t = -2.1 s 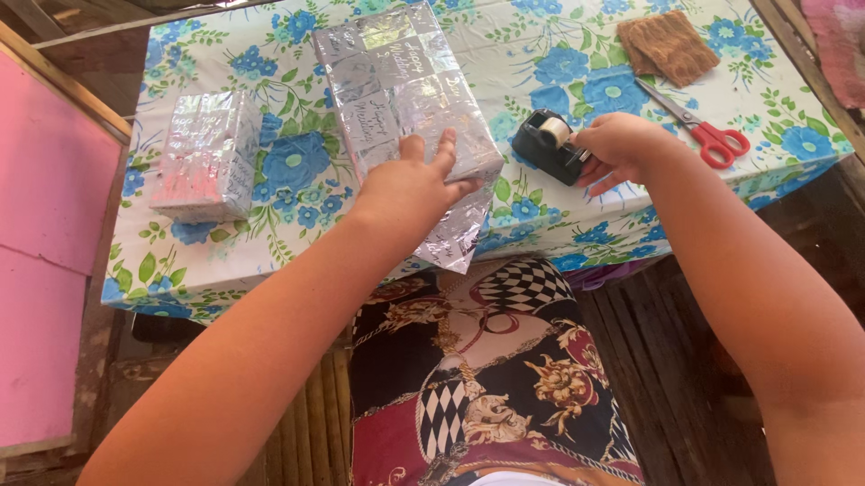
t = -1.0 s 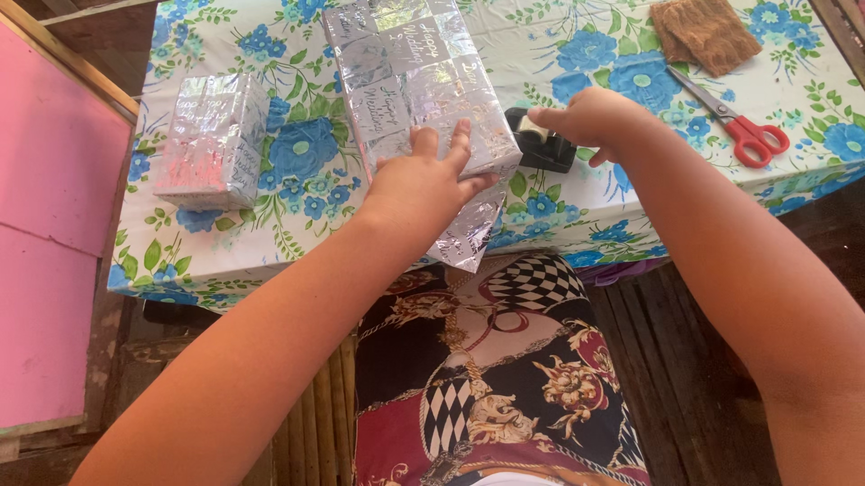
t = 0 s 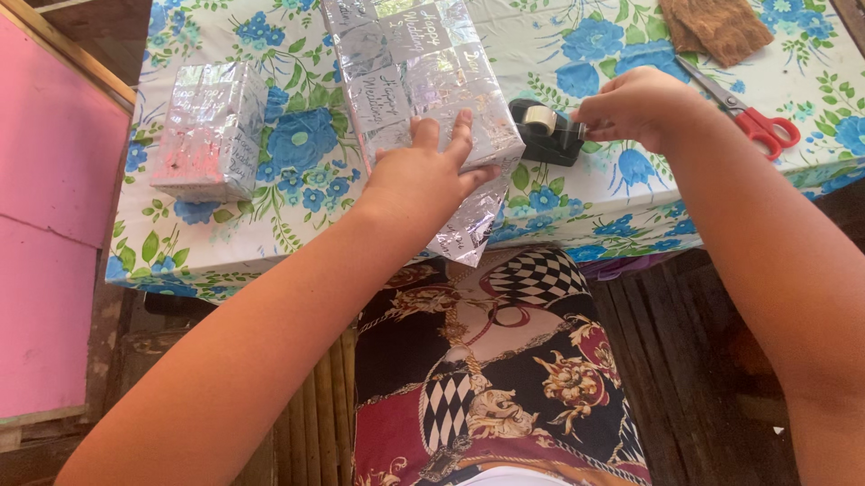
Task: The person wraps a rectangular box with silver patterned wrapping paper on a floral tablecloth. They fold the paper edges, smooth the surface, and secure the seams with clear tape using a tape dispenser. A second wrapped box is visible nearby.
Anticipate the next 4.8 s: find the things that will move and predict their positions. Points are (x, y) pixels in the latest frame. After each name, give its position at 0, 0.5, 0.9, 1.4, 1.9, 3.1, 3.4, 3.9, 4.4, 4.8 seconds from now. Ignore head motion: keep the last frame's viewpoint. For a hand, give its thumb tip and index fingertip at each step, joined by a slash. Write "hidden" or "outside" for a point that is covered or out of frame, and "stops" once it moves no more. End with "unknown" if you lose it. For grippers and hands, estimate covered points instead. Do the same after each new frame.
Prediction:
piece of clear tape: hidden hidden hidden hidden (586, 127) (508, 180) (502, 174) stops
left hand: (422, 201)/(496, 167) (426, 200)/(496, 168) (425, 203)/(496, 169) (433, 198)/(498, 169) (422, 205)/(497, 167) (444, 193)/(495, 170) (452, 192)/(492, 173) (440, 199)/(492, 170) (441, 198)/(488, 174) (434, 193)/(500, 184)
right hand: (579, 111)/(586, 116) (590, 115)/(596, 124) (550, 112)/(597, 129) (562, 124)/(594, 127) (595, 112)/(599, 123) (518, 180)/(524, 174) (517, 168)/(523, 164) (516, 168)/(521, 166) (510, 160)/(519, 166) (512, 163)/(521, 170)

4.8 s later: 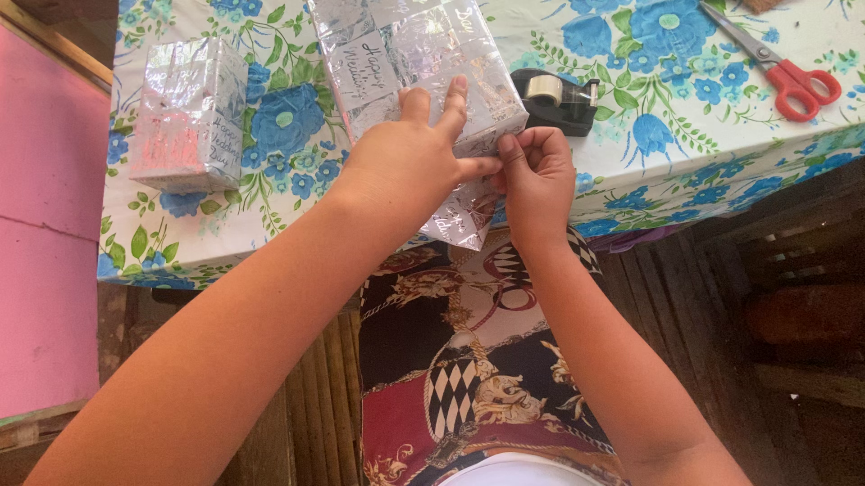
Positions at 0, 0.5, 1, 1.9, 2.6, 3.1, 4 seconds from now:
large box in silver wrapping paper: (416, 53) (406, 49) (397, 46) (399, 52) stops
left hand: (421, 174)/(493, 161) (419, 175)/(488, 148) (417, 176)/(486, 153) (419, 184)/(487, 145) stops
right hand: (506, 137)/(517, 145) (595, 117)/(607, 111) (585, 74)/(578, 80) (572, 78)/(592, 98) (587, 79)/(597, 90) (603, 78)/(601, 91) (562, 92)/(575, 87)

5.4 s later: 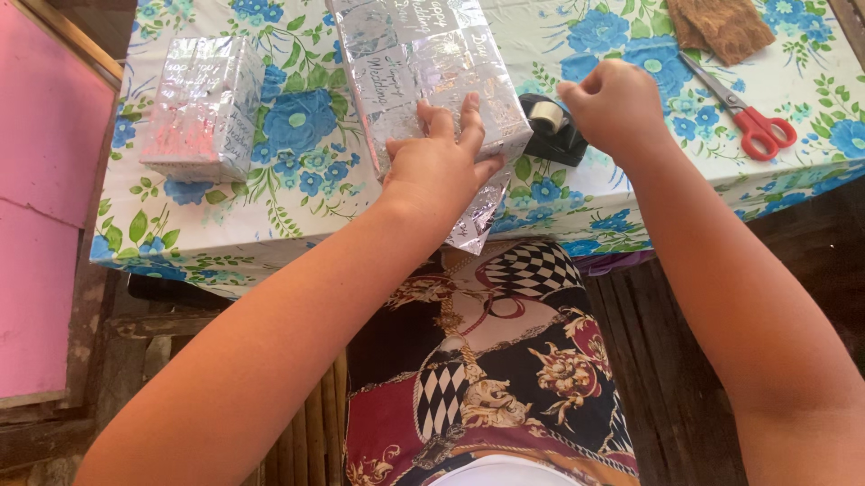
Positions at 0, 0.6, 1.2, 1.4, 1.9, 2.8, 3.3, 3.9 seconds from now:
right hand: (560, 90)/(587, 102) (561, 128)/(577, 127) (569, 137)/(566, 132) (568, 130)/(570, 132) (578, 122)/(588, 125) (596, 132)/(570, 116) (616, 133)/(597, 97) (623, 136)/(618, 113)

